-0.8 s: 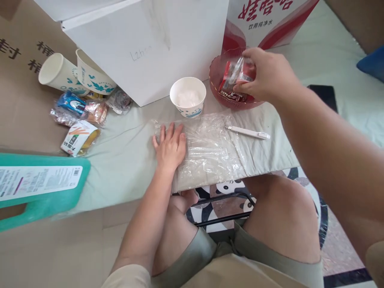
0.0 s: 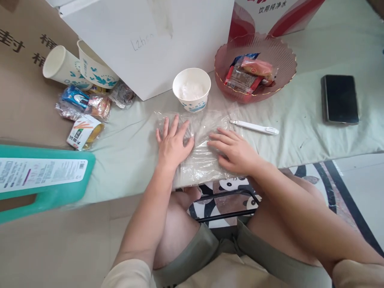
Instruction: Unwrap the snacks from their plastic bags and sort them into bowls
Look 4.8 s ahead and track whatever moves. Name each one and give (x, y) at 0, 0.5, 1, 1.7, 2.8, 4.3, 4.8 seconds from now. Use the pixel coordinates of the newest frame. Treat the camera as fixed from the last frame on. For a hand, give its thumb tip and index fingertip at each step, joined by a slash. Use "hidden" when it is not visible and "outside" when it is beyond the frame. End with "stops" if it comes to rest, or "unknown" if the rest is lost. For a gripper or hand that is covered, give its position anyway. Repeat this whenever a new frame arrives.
left hand: (191, 139)/(188, 122) (188, 142)/(183, 124) (177, 134)/(175, 119) (185, 167)/(186, 173) (159, 133)/(161, 138) (157, 139)/(153, 134) (205, 147)/(204, 130)
right hand: (219, 156)/(206, 146) (220, 166)/(211, 153) (228, 173)/(230, 177) (236, 175)/(233, 161) (236, 134)/(238, 142) (245, 127)/(248, 122) (216, 150)/(205, 141)

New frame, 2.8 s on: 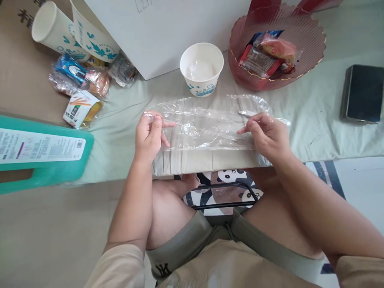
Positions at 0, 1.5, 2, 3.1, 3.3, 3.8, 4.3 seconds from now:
clear plastic wrap: (210, 126) (208, 130) (208, 130) (208, 130) (201, 136) stops
left hand: (162, 114)/(163, 120) (158, 122)/(155, 115) (209, 135)/(209, 117) unknown
right hand: (244, 122)/(245, 131) (254, 116)/(258, 110) (220, 138)/(209, 128) (225, 130)/(227, 123) (226, 128)/(230, 129) (229, 126)/(229, 117) (241, 124)/(238, 117)

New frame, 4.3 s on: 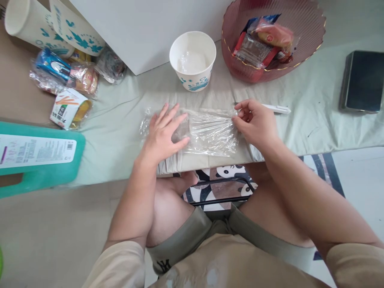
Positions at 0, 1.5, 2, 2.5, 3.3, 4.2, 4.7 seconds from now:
clear plastic wrap: (195, 131) (209, 123) (209, 116) (206, 127) (204, 127) (205, 130) (205, 139)
left hand: (186, 138)/(187, 115) (204, 140)/(223, 142) (202, 132)/(197, 126) (203, 135)/(189, 115) (195, 134)/(190, 133) (203, 134)/(205, 136) (203, 149)/(207, 126)
right hand: (236, 119)/(233, 112) (254, 118)/(252, 108) (223, 118)/(227, 120) (222, 119)/(222, 114) (220, 125)/(220, 109) (217, 127)/(219, 110) (212, 136)/(202, 122)

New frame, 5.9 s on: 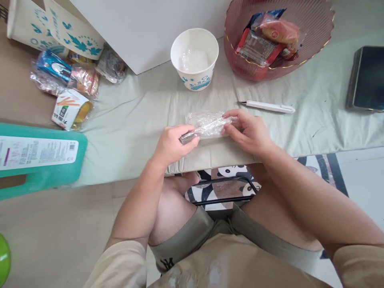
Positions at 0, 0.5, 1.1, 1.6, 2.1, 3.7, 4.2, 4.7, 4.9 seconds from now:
clear plastic wrap: (209, 126) (208, 131) (209, 140) (208, 143) (217, 124) (193, 48) (197, 52) (200, 55) (200, 55)
yellow snack packet: (71, 110) (71, 110) (71, 110) (71, 110) (71, 110) (71, 110) (71, 110) (71, 110) (77, 96)
clear plastic wrap: (74, 113) (74, 113) (74, 113) (74, 113) (74, 113) (74, 113) (74, 113) (74, 113) (77, 98)
left hand: (196, 137)/(196, 138) (190, 128)/(188, 122) (196, 136)/(196, 123) (202, 140)/(204, 128) (214, 128)/(215, 125) (195, 17)/(187, 10) (194, 63)/(202, 55) (175, 61)/(176, 56) (113, 104)/(83, 92)
right hand: (224, 127)/(220, 120) (226, 127)/(222, 115) (224, 135)/(214, 118) (216, 148)/(210, 130) (215, 137)/(219, 139) (224, 102)/(222, 97) (219, 106)/(217, 101) (208, 113)/(206, 111) (201, 123)/(199, 121)

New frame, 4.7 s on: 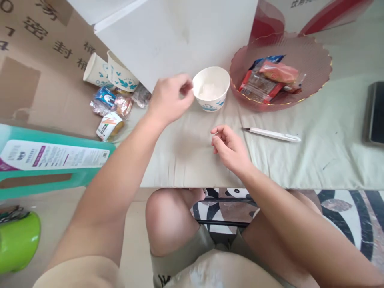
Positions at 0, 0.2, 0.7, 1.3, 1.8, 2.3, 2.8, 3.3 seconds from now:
yellow snack packet: (110, 126) (115, 119) (118, 120) (201, 137) (201, 130) (208, 139) (214, 144) (223, 141)
clear plastic wrap: (113, 129) (115, 121) (118, 123) (207, 147) (204, 140) (210, 153) (214, 150) (225, 138)
white craft knife: (272, 134) (272, 134) (272, 134) (272, 134) (257, 130) (237, 172) (237, 164) (246, 139)
left hand: (188, 96)/(189, 93) (140, 124)/(120, 117) (132, 134)/(105, 123) (194, 123)/(206, 126) (190, 117)/(203, 121) (209, 132)/(203, 126) (208, 126)/(210, 122) (239, 154)/(229, 135)
right hand: (212, 138)/(211, 136) (205, 146)/(205, 143) (202, 147)/(203, 145) (244, 140)/(241, 133) (258, 137)/(253, 134) (220, 163)/(218, 164) (224, 159)/(225, 161) (233, 140)/(241, 148)

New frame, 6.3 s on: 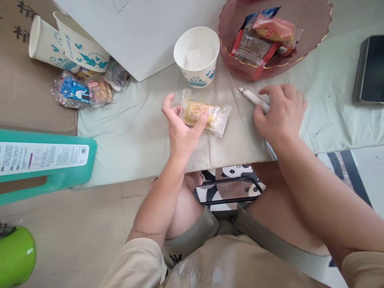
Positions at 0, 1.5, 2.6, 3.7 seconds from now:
yellow snack packet: (204, 116) (217, 125) stops
clear plastic wrap: (208, 117) (212, 114) (216, 107) (223, 129)
left hand: (205, 116)/(175, 94) (180, 95)/(174, 101) (193, 150)/(192, 131) (199, 156)/(205, 151)
right hand: (260, 106)/(255, 95) (260, 87)/(256, 89) (243, 143)/(246, 144) (248, 135)/(248, 138)

